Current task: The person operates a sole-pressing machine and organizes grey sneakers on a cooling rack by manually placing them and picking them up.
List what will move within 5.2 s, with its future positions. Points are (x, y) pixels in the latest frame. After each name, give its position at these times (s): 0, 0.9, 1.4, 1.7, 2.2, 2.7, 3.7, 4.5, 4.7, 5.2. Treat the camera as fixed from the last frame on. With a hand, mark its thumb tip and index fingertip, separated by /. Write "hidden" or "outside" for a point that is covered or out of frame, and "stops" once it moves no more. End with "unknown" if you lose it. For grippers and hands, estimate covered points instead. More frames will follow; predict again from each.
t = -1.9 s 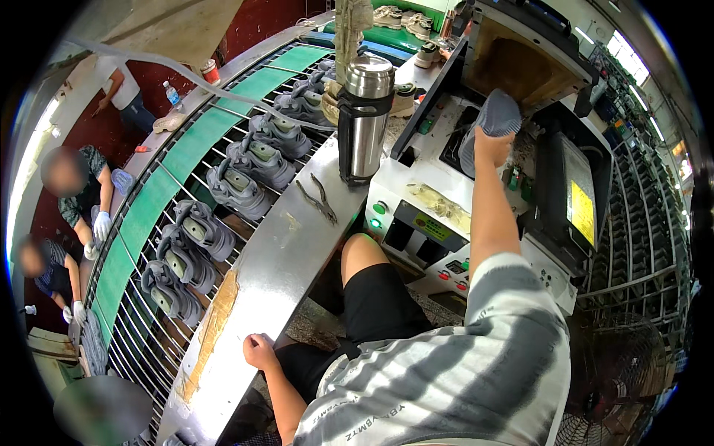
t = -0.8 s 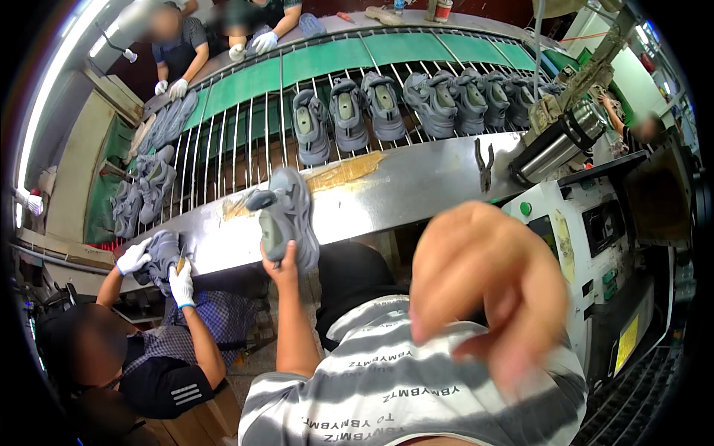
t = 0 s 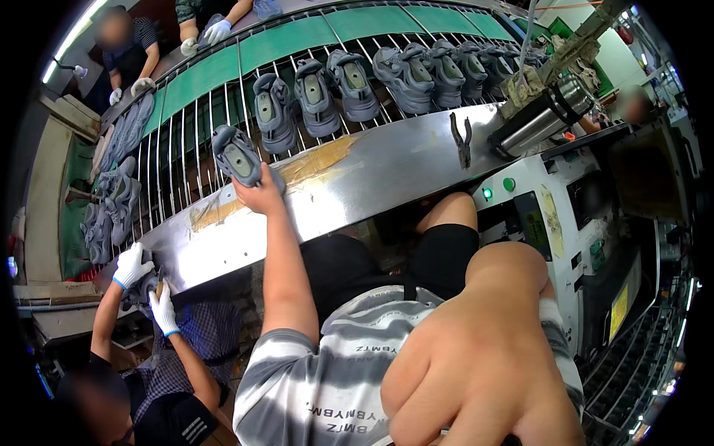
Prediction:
grey sneaker with green last: (238, 156) (238, 114) (251, 122) stops
grey sneaker with green last: hidden hidden hidden hidden hidden hidden (599, 299) (602, 308) (556, 243) (215, 246)
left hand: (266, 164)/(234, 176) (252, 144)/(227, 136) (273, 179)/(256, 169) (318, 186)/(298, 174) (312, 182)/(295, 173) (310, 179)/(294, 171) (301, 189)/(290, 181) (353, 205)/(342, 193) (441, 278)/(437, 235) (239, 264)/(215, 266)
right hand: outside/(518, 419) (372, 172)/(375, 153) (368, 168)/(372, 151) (365, 169)/(370, 152) (362, 170)/(369, 153) (381, 224)/(381, 208) (611, 283)/(615, 294) (602, 300)/(610, 295) (569, 271)/(569, 249) (296, 206)/(288, 197)

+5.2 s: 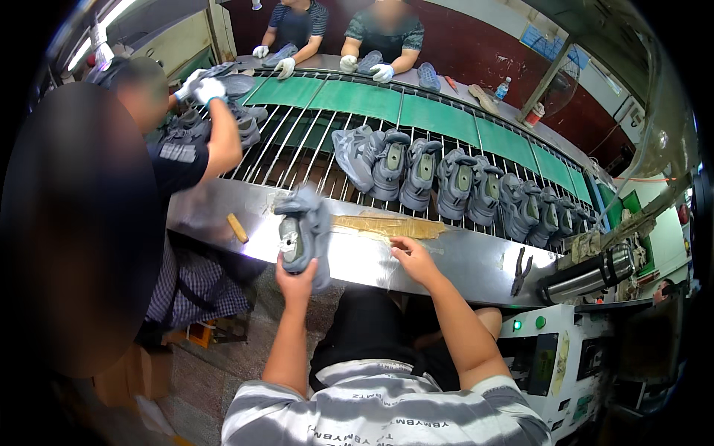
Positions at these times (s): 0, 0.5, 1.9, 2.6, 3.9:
grey sneaker with green last: (303, 234) (310, 167) (319, 156) stops
grey sneaker with green last: (356, 157) (356, 157) (431, 305) (507, 425) outside
left hand: (315, 262)/(289, 248) (317, 181)/(292, 168) (362, 325)/(388, 312) (540, 397)/(541, 394) (476, 431)/(474, 429)
right hand: (395, 250)/(391, 240) (424, 252)/(428, 252) (439, 259)/(419, 256) outside/(511, 422) outside

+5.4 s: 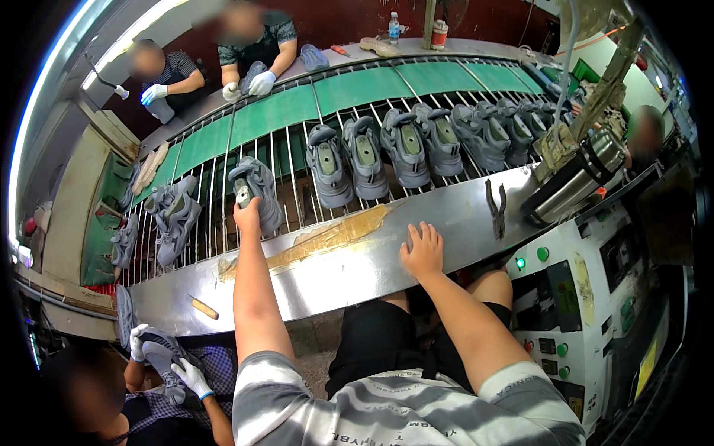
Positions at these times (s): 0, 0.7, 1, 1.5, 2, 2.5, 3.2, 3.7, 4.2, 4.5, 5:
grey sneaker with green last: (255, 193) (294, 181) (287, 184) stops
left hand: (258, 198)/(244, 199) (308, 214)/(280, 209) (331, 228)/(307, 221) (332, 230)/(315, 223) (330, 231)/(313, 224) (328, 232)/(311, 224) (325, 232)/(308, 225) (321, 233)/(306, 227) (318, 234)/(304, 228) (316, 235)/(301, 229) (313, 236)/(298, 229)
right hand: (408, 244)/(415, 225) (410, 239)/(415, 221) (409, 238)/(414, 221) (468, 203)/(472, 208) (463, 204)/(468, 208) (460, 205)/(465, 210) (457, 205)/(462, 209) (455, 206)/(460, 210) (453, 207)/(458, 211) stops

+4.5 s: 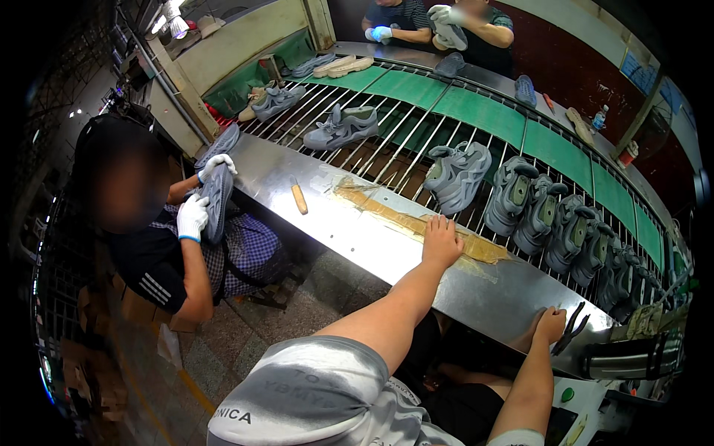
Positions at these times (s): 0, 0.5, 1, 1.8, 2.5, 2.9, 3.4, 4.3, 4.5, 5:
left hand: (457, 237)/(450, 222) (454, 236)/(447, 219) (450, 234)/(444, 219) (446, 232)/(440, 216) (444, 231)/(437, 214) (444, 230)/(437, 213) (443, 230)/(435, 214) (454, 232)/(448, 222) (448, 240)/(446, 231) (442, 266)/(443, 255)

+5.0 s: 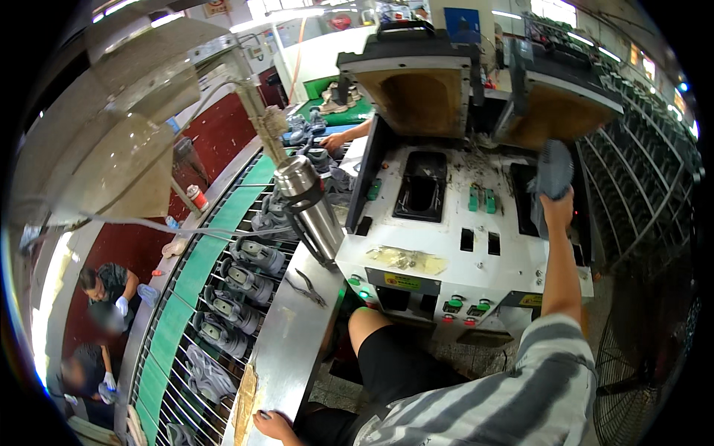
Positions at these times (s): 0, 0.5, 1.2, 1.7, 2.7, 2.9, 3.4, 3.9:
grey sneaker with green last: (551, 185) (555, 254) (213, 437) (215, 432) (198, 394) stops
left hand: (267, 413)/(259, 411) (312, 387)/(300, 381) outside (240, 445)/outside (259, 397)/(244, 399) stops
right hand: (546, 196)/(572, 187) (537, 271)/(550, 259) (267, 413)/(252, 409) (288, 337)/(290, 335) stops

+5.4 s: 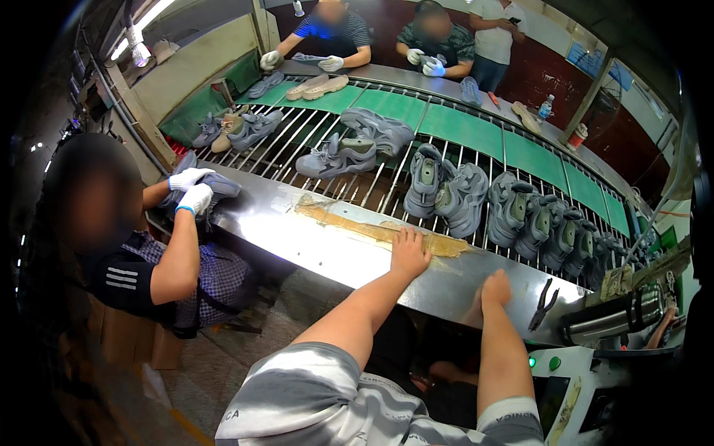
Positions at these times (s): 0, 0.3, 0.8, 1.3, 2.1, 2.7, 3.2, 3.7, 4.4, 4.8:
grey sneaker with green last: (378, 130) (378, 130) (363, 130) (377, 127) (419, 138) (416, 319) outside hidden hidden hidden
left hand: (425, 249)/(418, 232) (414, 201)/(409, 199) (371, 144)/(371, 157) (377, 131)/(373, 143) (397, 137)/(407, 141) (385, 326)/(403, 309) (480, 442)/(506, 429) (474, 414)/(476, 414) (473, 431)/(474, 427) outside
right hand: (491, 277)/(495, 277) (455, 255)/(458, 254) (446, 257)/(449, 258) (449, 260)/(452, 261) (445, 258)/(449, 259) (457, 323)/(452, 303) outside/(519, 444) unknown

